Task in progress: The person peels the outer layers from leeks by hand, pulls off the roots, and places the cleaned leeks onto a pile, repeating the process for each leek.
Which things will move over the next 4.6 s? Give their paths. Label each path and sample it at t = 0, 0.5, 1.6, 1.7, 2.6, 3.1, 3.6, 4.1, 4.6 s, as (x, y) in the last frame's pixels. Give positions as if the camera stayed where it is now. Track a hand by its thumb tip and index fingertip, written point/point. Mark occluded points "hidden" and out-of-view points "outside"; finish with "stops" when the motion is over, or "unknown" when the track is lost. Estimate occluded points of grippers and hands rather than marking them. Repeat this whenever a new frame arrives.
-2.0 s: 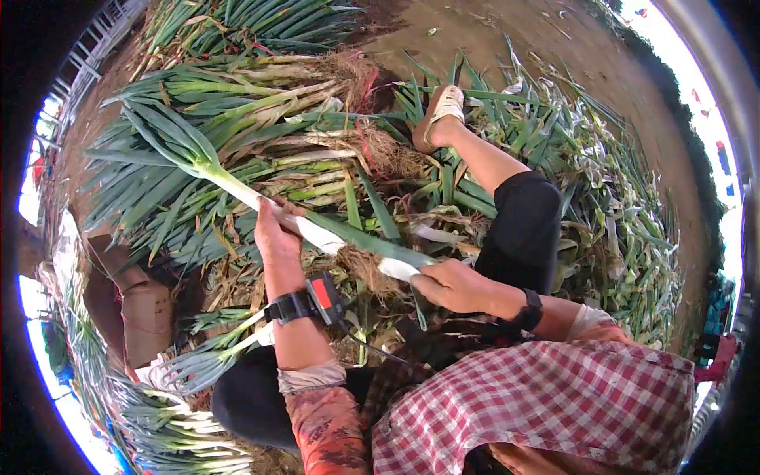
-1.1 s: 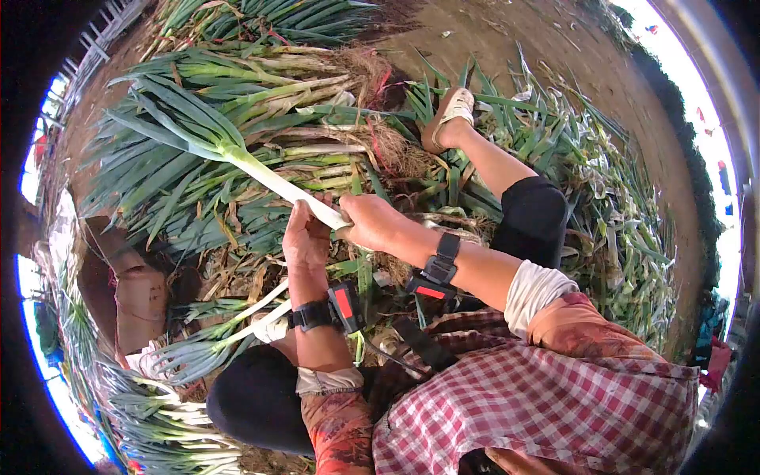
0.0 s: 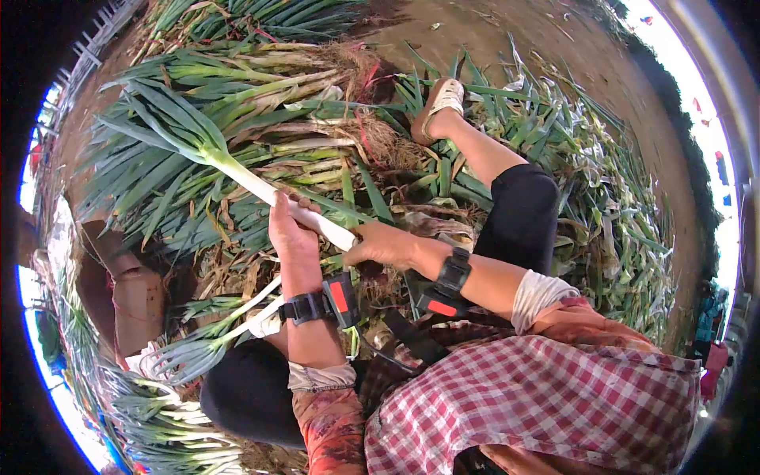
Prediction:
thick leek with long white stalk: (243, 177) (227, 180) (232, 181) (230, 175) outside outside hidden hidden hidden
left hand: (279, 190)/(286, 189) (250, 190)/(264, 181) (291, 199)/(294, 207) (310, 200)/(316, 206) outside outside outside (156, 419)/(159, 404) (198, 288)/(194, 258)
right hand: (342, 262)/(343, 249) (390, 187)/(381, 173) (430, 220)/(433, 184) (366, 224)/(368, 181) (341, 339)/(362, 344) (290, 332)/(308, 321) (368, 335)/(372, 317) (378, 237)/(386, 233) (395, 264)/(375, 239)

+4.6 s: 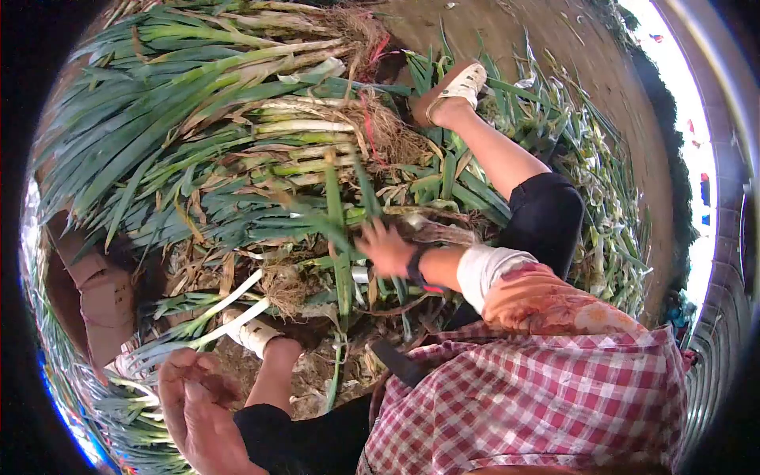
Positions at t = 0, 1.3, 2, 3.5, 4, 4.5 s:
slender leek: hidden (213, 286) (265, 233) (269, 253) (270, 264) (281, 242)
left hand: (205, 403)/(186, 360) (192, 278)/(205, 256) (285, 239)/(298, 236) (352, 268)/(350, 263) (245, 256)/(248, 254) (320, 269)/(306, 256)
right hand: (378, 266)/(361, 238) (314, 306)/(301, 274) (349, 296)/(350, 297) (368, 276)/(364, 283) (377, 301)/(379, 309) (374, 276)/(386, 269)

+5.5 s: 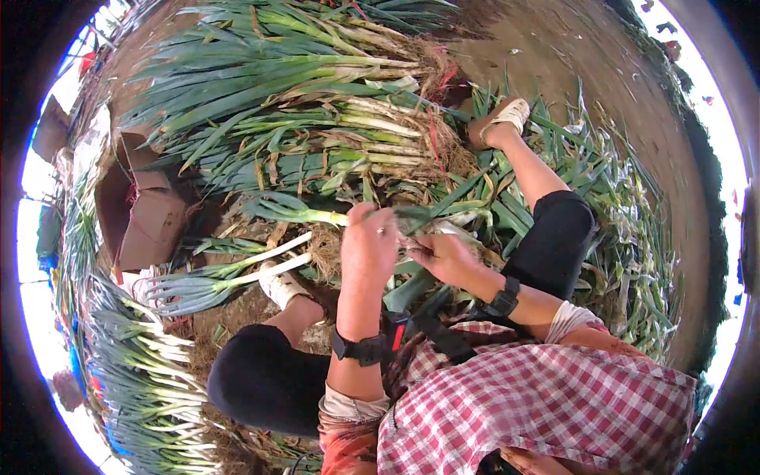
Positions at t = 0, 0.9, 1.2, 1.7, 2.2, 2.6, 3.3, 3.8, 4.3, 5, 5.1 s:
slender leek: (342, 220) (293, 235) (297, 234) (272, 246) (286, 239) (292, 237) (271, 288) (271, 282) (269, 294) (282, 286) (276, 286)
left hand: (388, 222)/(384, 212) (289, 219)/(283, 221) (305, 222)/(295, 221) (226, 247)/(223, 245) (263, 232)/(260, 228) (265, 233)/(267, 225) (200, 269)/(215, 275) (240, 256)/(241, 254) (183, 290)/(192, 287) (221, 267)/(233, 275) (215, 268)/(225, 277)
right hand: (412, 253)/(421, 251) (344, 243)/(339, 224) (344, 248)/(342, 241) (471, 209)/(467, 208) (327, 243)/(329, 228) (336, 217)/(342, 211) (457, 193)/(463, 189) (300, 278)/(311, 266) (441, 206)/(449, 200) (381, 306)/(395, 300) (385, 312)/(400, 308)

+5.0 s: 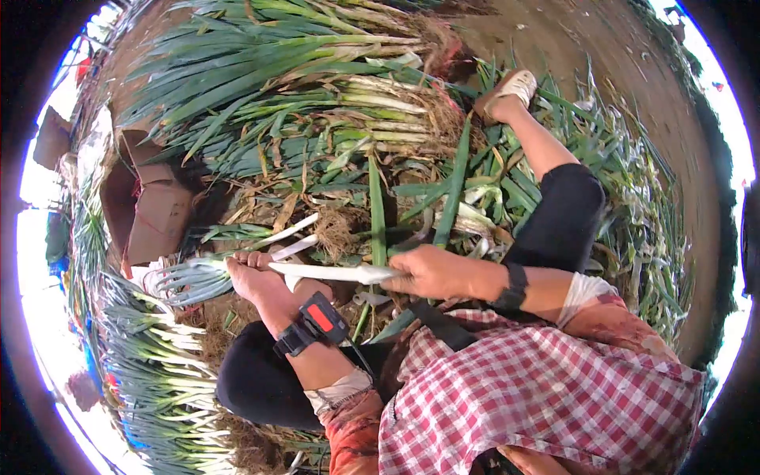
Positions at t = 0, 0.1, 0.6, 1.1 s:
slender leek: (285, 270) (279, 270) (257, 286) (261, 276)
left hand: (225, 254)/(238, 261) (220, 255)/(230, 263) (241, 281)/(238, 281) (249, 268)/(256, 266)
right hand: (386, 287)/(401, 280) (390, 293)/(406, 289) (385, 235)/(389, 220) (294, 241)/(305, 225)

